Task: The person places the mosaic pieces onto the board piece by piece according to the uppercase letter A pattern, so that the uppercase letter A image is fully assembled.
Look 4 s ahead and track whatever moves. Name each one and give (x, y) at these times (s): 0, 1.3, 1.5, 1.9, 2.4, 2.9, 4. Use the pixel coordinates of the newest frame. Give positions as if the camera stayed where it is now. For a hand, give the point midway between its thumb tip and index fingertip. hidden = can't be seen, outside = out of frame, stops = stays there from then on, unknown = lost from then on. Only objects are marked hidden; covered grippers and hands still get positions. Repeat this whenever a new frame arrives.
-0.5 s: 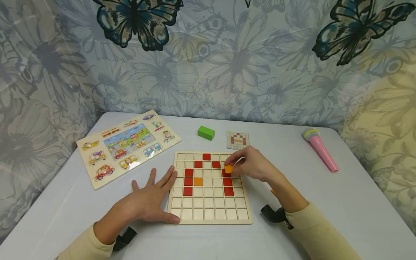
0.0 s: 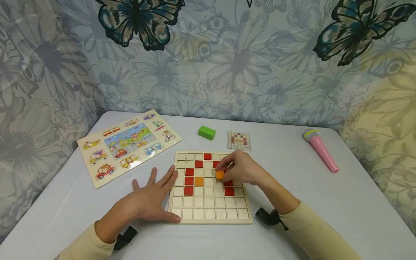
orange square mosaic tile: (220, 175) (209, 181) stops
right hand: (227, 177) (215, 184) (215, 184) (215, 184) (218, 181) (233, 180) (276, 189)

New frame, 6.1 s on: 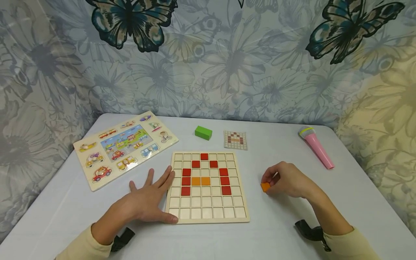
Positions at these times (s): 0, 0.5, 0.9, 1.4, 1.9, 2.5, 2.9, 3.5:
orange square mosaic tile: (265, 186) (262, 185) (257, 184) (247, 180) (233, 177) (220, 179) (217, 179) hidden
right hand: (271, 190) (267, 188) (261, 186) (252, 183) (238, 181) (225, 182) (223, 182) unknown

